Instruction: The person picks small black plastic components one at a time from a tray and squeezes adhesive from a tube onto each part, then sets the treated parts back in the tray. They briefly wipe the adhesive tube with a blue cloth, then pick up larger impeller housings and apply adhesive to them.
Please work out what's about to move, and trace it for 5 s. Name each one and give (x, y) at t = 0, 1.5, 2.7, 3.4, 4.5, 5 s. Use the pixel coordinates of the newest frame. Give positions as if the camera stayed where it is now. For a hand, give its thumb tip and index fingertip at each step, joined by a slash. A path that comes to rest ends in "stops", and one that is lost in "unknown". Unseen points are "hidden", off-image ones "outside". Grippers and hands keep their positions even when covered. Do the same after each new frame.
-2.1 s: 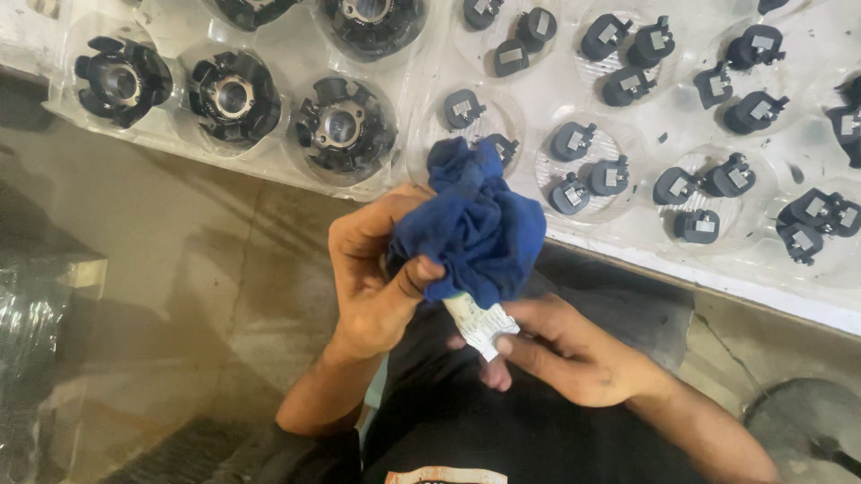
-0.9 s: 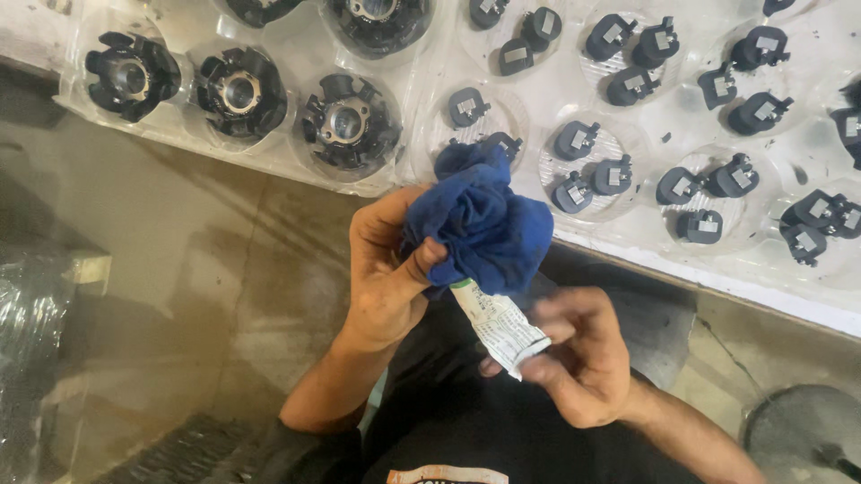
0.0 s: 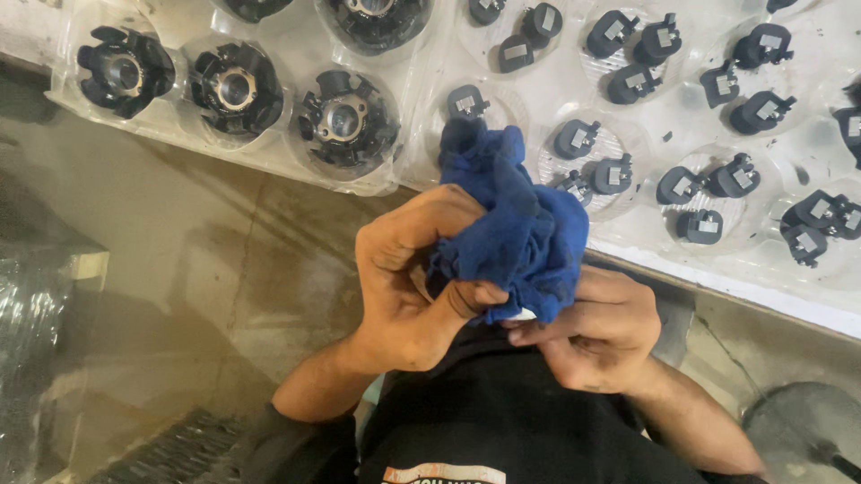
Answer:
blue cloth: (509, 229) (468, 224) (375, 230) outside outside outside
white and blue adhesive tube: (522, 313) (520, 301) (463, 268) (523, 225) (649, 244) (674, 289)
small black plastic component: hidden hidden hidden outside hidden (531, 169)
left hand: (508, 295)/(489, 266) (464, 291)/(442, 265) (386, 269)/(361, 262) outside outside (538, 202)/(532, 122)
right hand: (544, 321)/(526, 331) (543, 320)/(532, 275) (494, 278)/(502, 246) (549, 232)/(532, 205) (675, 263)/(668, 229) (676, 316)/(713, 295)

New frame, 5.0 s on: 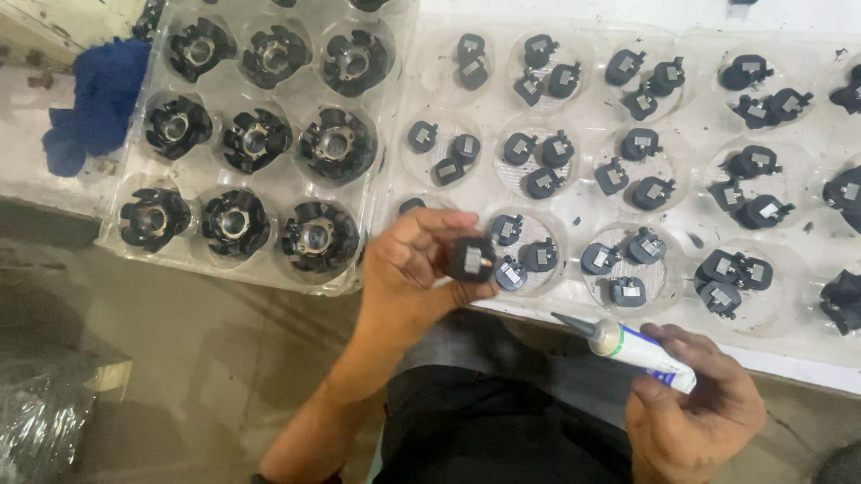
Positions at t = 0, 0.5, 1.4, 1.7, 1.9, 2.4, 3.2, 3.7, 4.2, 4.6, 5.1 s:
white and blue adhesive tube: (635, 348) (623, 368) (625, 379) (623, 382) (627, 377) (637, 374) (694, 335) (674, 333) (674, 337) (677, 338) (712, 334)
small black plastic component: (472, 259) (510, 303) (522, 315) (520, 315) (536, 320) (546, 332) (442, 163) hidden hidden hidden hidden
small black plastic component: (472, 74) (472, 74) (472, 74) (472, 74) (472, 74) (472, 74) (472, 74) (472, 74) (472, 74) (473, 72) (496, 71)
left hand: (491, 283)/(475, 220) (523, 325)/(508, 270) (532, 337)/(523, 281) (535, 341)/(526, 284) (542, 346)/(543, 294) (532, 357)/(552, 310) (450, 189)/(447, 146) (424, 151)/(400, 125) (423, 71)/(418, 46) (448, 69)/(472, 51) (463, 109)/(455, 74)
right hand: (641, 375)/(671, 351) (634, 390)/(673, 379) (626, 420)/(673, 404) (626, 410)/(671, 409) (640, 393)/(689, 400) (647, 389)/(699, 403) (703, 350)/(748, 353) (682, 346)/(726, 351) (689, 350)/(727, 353) (691, 355)/(730, 357) (722, 355)/(742, 343)

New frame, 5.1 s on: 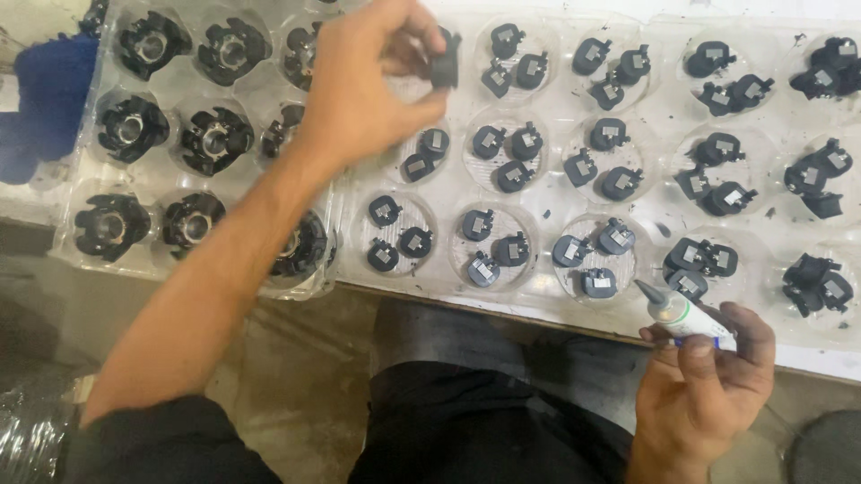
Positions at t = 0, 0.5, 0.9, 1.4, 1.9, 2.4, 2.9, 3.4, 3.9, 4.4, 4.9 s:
white and blue adhesive tube: (686, 320) (620, 350) (619, 362) (618, 369) (622, 371) (658, 376) (632, 367) (624, 370) (666, 351) (644, 344) (665, 348)
small black plastic component: (444, 62) (484, 293) (503, 300) (512, 305) (510, 302) (534, 322) (532, 325) (519, 325) (435, 105) (428, 76) (431, 80)
small black plastic component: (437, 41) (437, 41) (437, 41) (437, 41) (437, 41) (437, 41) (437, 41) (437, 41) (437, 41) (437, 41) (452, 115)
left hand: (434, 101)/(423, 65) (510, 314)/(496, 266) (524, 318)/(512, 273) (528, 326)/(520, 276) (528, 327)/(518, 277) (539, 349)/(540, 295) (531, 352)/(542, 301) (503, 345)/(543, 311) (434, 128)/(439, 76) (408, 82)/(436, 59) (443, 33)/(435, 13)
right hand: (695, 340)/(715, 327) (630, 362)/(662, 349) (629, 376)/(659, 383) (625, 398)/(657, 397) (624, 400)/(658, 401) (662, 384)/(709, 395) (643, 382)/(678, 401) (638, 381)/(675, 395) (675, 360)/(716, 372) (662, 358)/(693, 369) (682, 363)/(713, 372)

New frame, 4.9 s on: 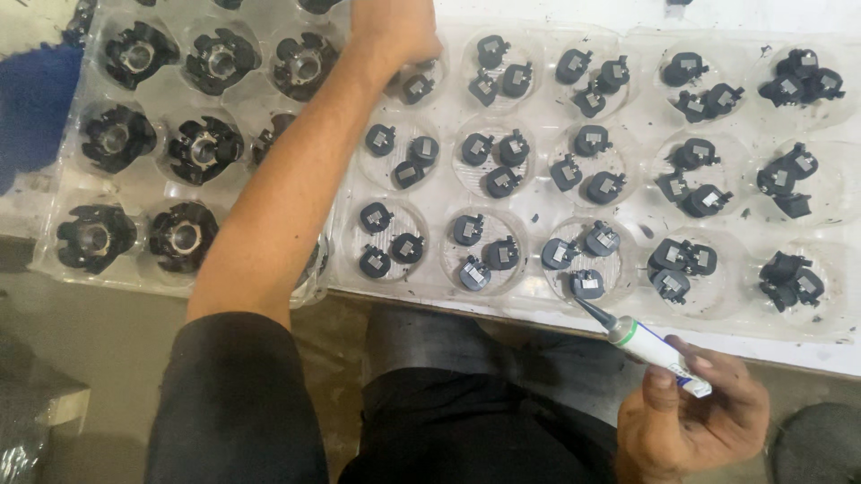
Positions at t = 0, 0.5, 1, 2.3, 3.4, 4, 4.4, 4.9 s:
white and blue adhesive tube: (650, 347) (642, 342) (628, 354) (607, 383) (623, 381) (615, 380) (673, 369) (641, 363)
small black plastic component: (440, 114) (457, 193) (479, 299) (507, 317) (534, 336) (521, 332) (446, 195) (434, 45)
left hand: (428, 44)/(420, 25) (452, 47)/(444, 21) (516, 326)/(501, 265) (523, 346)/(520, 286) (525, 360)/(547, 318) (510, 347)/(538, 314) (468, 212)/(464, 169) (437, 58)/(424, 42)
right hand: (666, 361)/(696, 370) (651, 355)/(689, 360) (633, 365)/(681, 373) (605, 410)/(654, 413) (629, 391)/(673, 413) (621, 393)/(665, 406) (677, 384)/(698, 396) (656, 377)/(692, 399)

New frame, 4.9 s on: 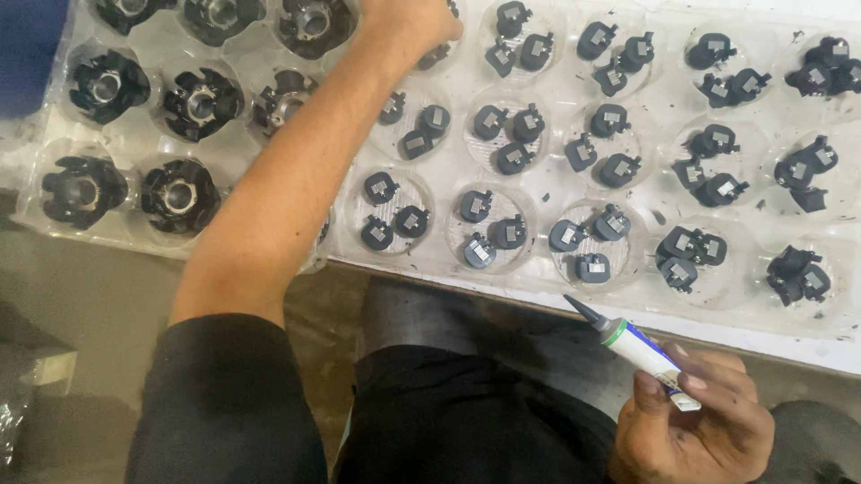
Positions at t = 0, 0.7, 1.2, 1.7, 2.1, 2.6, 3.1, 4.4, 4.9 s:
white and blue adhesive tube: (640, 352) (638, 356) (653, 346) (646, 352) (658, 352) (625, 367) (616, 373) (639, 377) (622, 371)
small black plastic component: (416, 144) (416, 144) (416, 144) (426, 162) (434, 177) (513, 288) (520, 300) (535, 317) (532, 319)
left hand: (450, 28)/(438, 10) (415, 45)/(429, 27) (412, 133)/(422, 114) (442, 139)/(419, 123) (435, 207)/(437, 139) (527, 300)/(523, 258) (523, 323)/(527, 266) (530, 340)/(543, 293) (523, 339)/(540, 297)
right hand: (654, 367)/(689, 390) (650, 369)/(691, 380) (664, 361)/(700, 380) (660, 368)/(702, 381) (664, 372)/(713, 389) (631, 386)/(683, 390) (606, 392)/(663, 408) (635, 379)/(694, 410) (624, 378)/(677, 407)

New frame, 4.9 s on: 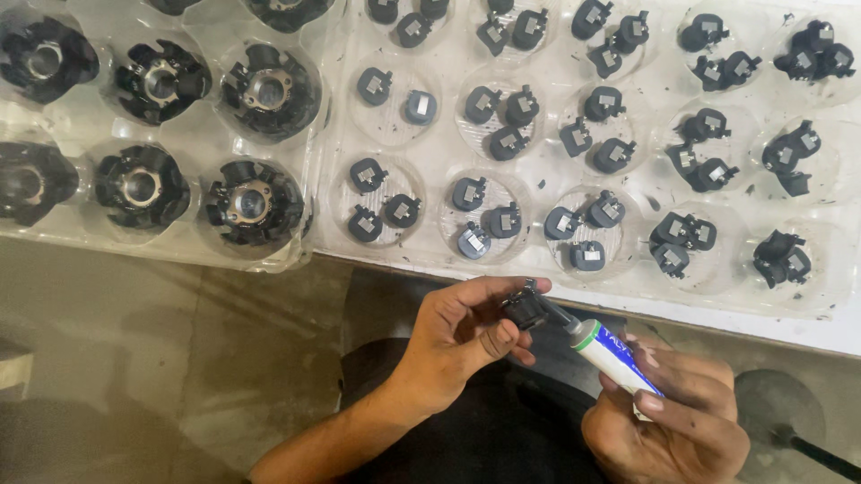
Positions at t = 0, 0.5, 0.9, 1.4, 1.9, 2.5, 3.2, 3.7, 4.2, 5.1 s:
white and blue adhesive tube: (609, 356) (610, 349) (628, 337) (609, 329) (611, 324) (609, 330) (590, 345) (589, 347) (615, 349) (595, 329)
small black plastic component: (523, 308) (515, 302) (399, 64) (372, 115) (374, 117) stops
small black plastic component: (420, 106) (420, 106) (420, 106) (420, 106) (421, 106) (505, 264) (514, 287) (507, 282) (524, 297) (520, 291)
left hand: (513, 328)/(528, 285) (512, 323)/(527, 278) (407, 86)/(399, 33) (385, 134)/(345, 107) (401, 104)/(420, 92) (506, 282)/(476, 224) (509, 305)/(516, 243) (506, 305)/(505, 245) (511, 318)/(526, 266) (508, 309)/(528, 264)
right hand: (610, 362)/(664, 390) (614, 362)/(674, 377) (633, 346)/(681, 372) (612, 344)/(660, 360) (617, 337)/(665, 354) (609, 339)/(665, 349) (583, 354)/(635, 374) (585, 360)/(638, 378) (610, 350)/(663, 377) (602, 337)/(647, 361)

